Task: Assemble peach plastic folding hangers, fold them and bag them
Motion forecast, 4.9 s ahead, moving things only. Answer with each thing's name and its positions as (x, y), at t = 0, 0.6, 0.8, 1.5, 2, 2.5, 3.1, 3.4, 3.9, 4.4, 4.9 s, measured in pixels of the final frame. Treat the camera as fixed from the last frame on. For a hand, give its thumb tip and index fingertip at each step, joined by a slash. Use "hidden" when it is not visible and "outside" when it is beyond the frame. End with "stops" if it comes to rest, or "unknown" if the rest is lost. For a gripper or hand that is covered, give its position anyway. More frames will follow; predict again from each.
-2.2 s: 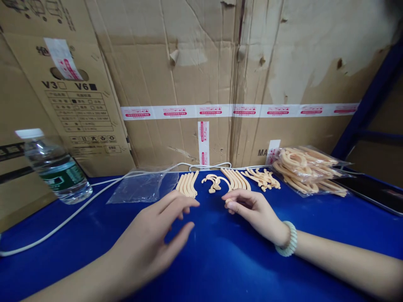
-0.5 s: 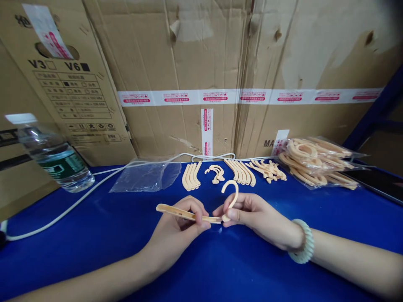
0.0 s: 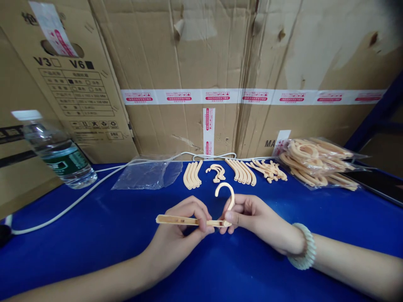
peach plastic hanger arm: (190, 221) (192, 208) (192, 207) (190, 199) (188, 198) (183, 199) (183, 210) (189, 203) (189, 203) (189, 204) (184, 198)
peach plastic hanger hook: (231, 192) (234, 195) (231, 196) (214, 186) (208, 187) (205, 196) (203, 205) (202, 209) (210, 204) (216, 193) (217, 181)
peach plastic hanger arm: (235, 169) (235, 169) (235, 169) (234, 167) (242, 169) (228, 181) (238, 196) (238, 199) (237, 201) (236, 200) (239, 211)
left hand: (212, 223)/(203, 235) (215, 223)/(205, 215) (219, 226)/(209, 212) (214, 216)/(205, 207) (213, 212)/(203, 206) (214, 217)/(204, 208) (217, 229)/(207, 212) (216, 232)/(206, 215) (218, 231)/(206, 222) (219, 229)/(205, 219) (202, 200)/(194, 200)
right hand: (220, 218)/(226, 219) (216, 223)/(226, 222) (213, 227)/(224, 225) (238, 181)/(232, 186) (243, 171)/(237, 173) (236, 192)/(233, 178) (221, 220)/(219, 209) (221, 224)/(219, 218) (219, 234)/(220, 222) (215, 229)/(221, 220) (255, 209)/(254, 206)

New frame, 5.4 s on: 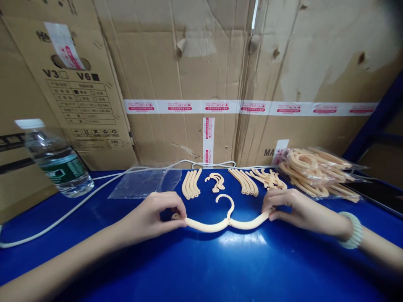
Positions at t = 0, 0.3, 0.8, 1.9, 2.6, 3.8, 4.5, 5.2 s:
peach plastic hanger arm: (201, 226) (200, 227) (199, 213) (203, 209) stops
peach plastic hanger hook: (230, 200) (227, 198) (222, 189) stops
peach plastic hanger arm: (249, 225) (247, 221) (244, 208) (246, 209) (245, 207) stops
left hand: (187, 221)/(184, 223) (185, 224)/(183, 227) (186, 212)/(185, 216) (184, 209)/(188, 211) (182, 208)/(183, 210) (181, 209)/(179, 212) stops
right hand: (265, 215)/(266, 221) (264, 213)/(264, 220) (260, 207)/(257, 211) (265, 209)/(263, 208) (264, 207)/(267, 210) stops

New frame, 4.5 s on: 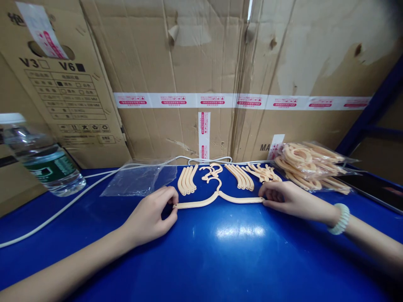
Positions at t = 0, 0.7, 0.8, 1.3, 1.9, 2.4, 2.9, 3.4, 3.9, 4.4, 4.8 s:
peach plastic hanger arm: (179, 181) (179, 181) (179, 181) (179, 181) (179, 181) (177, 182) (174, 183) (199, 191) (196, 202) (182, 218) (179, 230)
peach plastic hanger hook: (214, 164) (214, 164) (214, 164) (214, 164) (214, 164) (212, 168) (206, 164) (218, 194) (232, 182) (239, 194) (230, 204)
left hand: (174, 207)/(175, 208) (175, 206)/(175, 208) (175, 206)/(175, 208) (175, 202)/(176, 203) (169, 193)/(183, 189) (169, 195)/(182, 191) (173, 195)/(180, 197) (196, 211)/(204, 215) (210, 225)/(205, 210) (209, 231)/(195, 233) (208, 233)/(198, 243)
right hand: (259, 201)/(262, 202) (258, 200)/(262, 203) (258, 200)/(262, 204) (258, 197)/(258, 194) (262, 183)/(260, 184) (221, 177)/(217, 175) (199, 165)/(198, 160) (236, 190)/(229, 185) (229, 206)/(225, 198) (223, 218)/(226, 206) (219, 224)/(217, 227)

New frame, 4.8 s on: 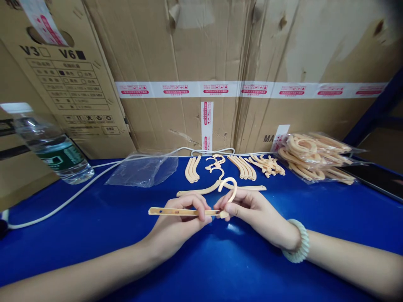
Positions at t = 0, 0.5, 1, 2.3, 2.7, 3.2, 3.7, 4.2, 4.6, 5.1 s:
peach plastic hanger arm: (184, 212) (185, 220) (188, 212) (185, 200) (182, 199) (184, 195) (185, 197) (185, 198) (193, 198) (195, 198)
peach plastic hanger hook: (234, 185) (229, 187) (232, 190) (229, 193) (218, 189) (206, 192) (202, 199) (197, 206) (206, 200) (213, 193)
peach plastic hanger arm: (239, 166) (239, 166) (239, 166) (243, 165) (230, 168) (237, 184) (239, 192) (240, 194) (240, 197) (233, 194)
left hand: (211, 216)/(202, 224) (215, 223)/(202, 235) (216, 221)/(204, 219) (219, 221)/(202, 213) (218, 218)/(201, 211) (214, 216)/(202, 204) (216, 222)/(200, 209) (216, 226)/(206, 211) (217, 228)/(207, 215) (219, 226)/(211, 217)
right hand: (222, 207)/(220, 211) (218, 210)/(221, 214) (216, 215)/(223, 217) (243, 167)/(239, 170) (249, 167)/(243, 162) (226, 207)/(224, 186) (222, 218)/(223, 206) (222, 218)/(223, 209) (221, 226)/(223, 212) (218, 229)/(226, 216)

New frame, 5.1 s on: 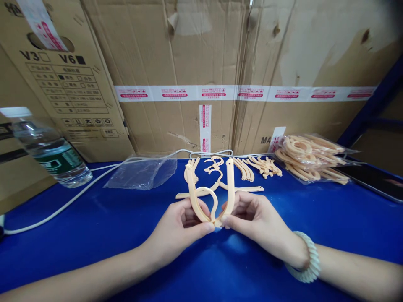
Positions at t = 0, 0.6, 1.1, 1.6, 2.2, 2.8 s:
peach plastic hanger arm: (194, 200) (188, 187) (194, 200) (197, 200) stops
peach plastic hanger hook: (212, 195) (217, 161) (216, 175) (219, 175) stops
peach plastic hanger arm: (231, 195) (243, 186) (241, 197) stops
left hand: (218, 227)/(210, 218) (187, 186)/(183, 183) (186, 199)/(189, 198) (188, 200)/(193, 203) (187, 201)/(191, 200) (190, 203)/(186, 201)
right hand: (217, 230)/(224, 217) (260, 186)/(261, 183) (256, 193)/(258, 192) (251, 196)/(256, 191) (253, 194)/(258, 193) (254, 196)/(262, 196)

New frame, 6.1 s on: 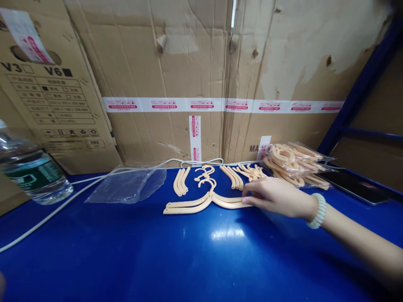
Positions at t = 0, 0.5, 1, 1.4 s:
right hand: (242, 199)/(248, 203) (245, 196)/(251, 199) (249, 197)/(253, 199) (251, 196)/(253, 198)

